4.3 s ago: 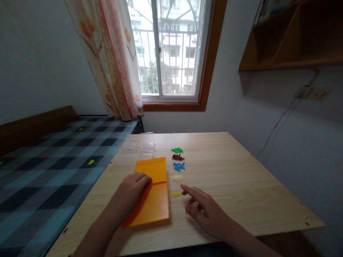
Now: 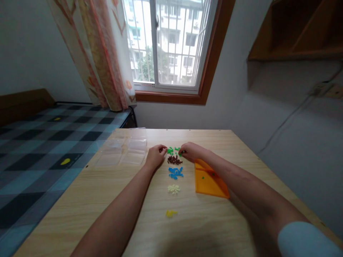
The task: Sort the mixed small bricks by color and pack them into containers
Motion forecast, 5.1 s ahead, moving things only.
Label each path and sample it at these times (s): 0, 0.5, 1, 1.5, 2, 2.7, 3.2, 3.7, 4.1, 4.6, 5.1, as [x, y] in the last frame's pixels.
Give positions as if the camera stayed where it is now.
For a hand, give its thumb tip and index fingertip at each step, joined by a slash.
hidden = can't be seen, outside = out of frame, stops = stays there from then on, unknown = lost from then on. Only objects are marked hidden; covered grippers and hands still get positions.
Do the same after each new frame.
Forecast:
left hand: [167, 149]/[167, 149] [166, 150]/[167, 150] [165, 150]/[167, 146] [168, 151]/[170, 149] [168, 151]/[169, 151] [166, 155]/[167, 152] [168, 149]/[168, 149] [205, 173]/[205, 173] [204, 172]/[203, 174] [167, 150]/[165, 148] [165, 150]/[166, 151]
right hand: [183, 155]/[179, 156] [184, 153]/[181, 155] [211, 180]/[209, 184] [202, 160]/[198, 161] [182, 154]/[177, 150] [185, 149]/[182, 151] [214, 177]/[210, 181] [220, 162]/[217, 163] [213, 157]/[210, 158] [184, 151]/[181, 145] [177, 152]/[174, 149]

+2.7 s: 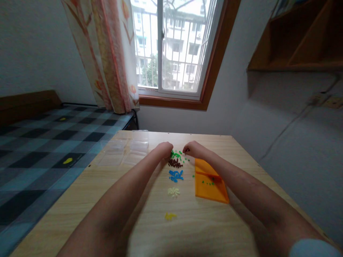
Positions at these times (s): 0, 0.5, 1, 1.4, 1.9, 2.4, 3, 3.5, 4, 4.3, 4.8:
left hand: [167, 158]/[169, 156] [169, 152]/[170, 153] [205, 177]/[206, 177] [205, 176]/[203, 179] [168, 153]/[166, 151] [167, 153]/[167, 154] [167, 152]/[169, 153] [201, 181]/[202, 185] [207, 182]/[201, 182] [179, 154]/[176, 155] [171, 151]/[169, 154]
right hand: [187, 153]/[183, 154] [214, 181]/[211, 185] [221, 167]/[218, 167] [214, 162]/[210, 162] [185, 154]/[182, 148] [178, 155]/[175, 152] [180, 155]/[177, 155] [182, 155]/[180, 155] [185, 155]/[182, 155] stops

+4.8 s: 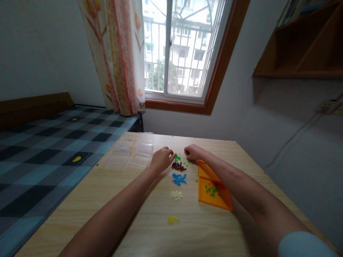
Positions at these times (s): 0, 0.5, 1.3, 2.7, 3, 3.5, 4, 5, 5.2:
left hand: [175, 154]/[173, 157] [171, 158]/[174, 154] [175, 154]/[180, 152] [180, 152]/[179, 151] [181, 152]/[180, 152] [181, 151]/[178, 152] [182, 152]/[177, 152] [181, 149]/[176, 152] [184, 144]/[179, 148]
right hand: [190, 157]/[187, 157] [216, 185]/[214, 187] [226, 188]/[223, 191] [236, 185]/[233, 186] stops

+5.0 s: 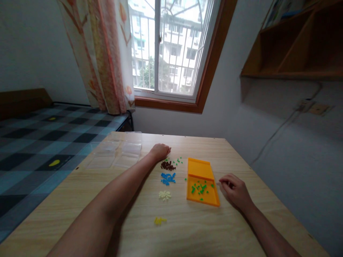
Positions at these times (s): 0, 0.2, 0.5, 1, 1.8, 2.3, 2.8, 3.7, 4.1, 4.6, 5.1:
small green bricks: [166, 155] [172, 160] [183, 170] [207, 191] [203, 192] stops
left hand: [170, 148]/[166, 152] [174, 143]/[169, 148] [209, 175]/[201, 176] [214, 189]/[209, 186] [166, 153]/[161, 155] [165, 155]/[161, 157] [167, 155]/[161, 156] [214, 187]/[204, 185] [181, 154]/[178, 156] [164, 157]/[164, 157] [164, 160]/[165, 159]
right hand: [223, 182]/[220, 183] [222, 182]/[220, 183] [223, 182]/[221, 183] [223, 183]/[220, 184] [221, 183]/[219, 185] [222, 182]/[220, 184] [222, 182]/[220, 184] [222, 183]/[220, 184] [212, 179]/[208, 177] [188, 183]/[183, 181] [185, 175]/[182, 174]

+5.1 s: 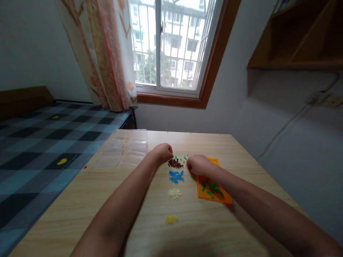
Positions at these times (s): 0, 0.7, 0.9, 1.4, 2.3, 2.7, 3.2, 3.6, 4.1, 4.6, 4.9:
left hand: [171, 157]/[171, 156] [175, 155]/[174, 153] [175, 158]/[177, 155] [172, 156]/[176, 153] [174, 154]/[177, 155] [175, 149]/[177, 150] [204, 182]/[207, 185] [193, 163]/[196, 164] [180, 159]/[179, 155] [179, 158]/[180, 157] [180, 157]/[181, 157]
right hand: [193, 171]/[190, 171] [188, 166]/[181, 154] [187, 164]/[182, 156] [191, 163]/[183, 153] [187, 156]/[183, 158] [188, 154]/[185, 156] [221, 177]/[220, 181] [216, 184]/[214, 187] [188, 163]/[184, 155] [185, 162]/[183, 160] [188, 159]/[184, 160]

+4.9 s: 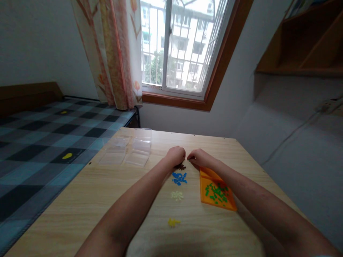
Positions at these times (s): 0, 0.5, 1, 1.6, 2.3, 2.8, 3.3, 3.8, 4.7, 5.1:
orange hinged plastic box: [216, 186] [216, 186] [216, 186] [216, 186] [216, 186] [217, 183] [221, 193] [220, 202] [245, 160] [245, 158]
left hand: [183, 158]/[184, 159] [182, 145]/[182, 146] [196, 180]/[196, 182] [199, 169]/[201, 169] [197, 162]/[198, 162] [210, 174]/[212, 171] [212, 183]/[211, 158] [207, 211]/[214, 200] [160, 175]/[159, 176] [161, 177]/[158, 179]
right hand: [192, 161]/[187, 162] [193, 161]/[187, 162] [194, 161]/[191, 162] [224, 184]/[219, 188] [225, 170]/[222, 169] [218, 165]/[216, 162] [235, 175]/[231, 171] [226, 215]/[220, 211] [251, 166]/[247, 162] [251, 166]/[247, 162]

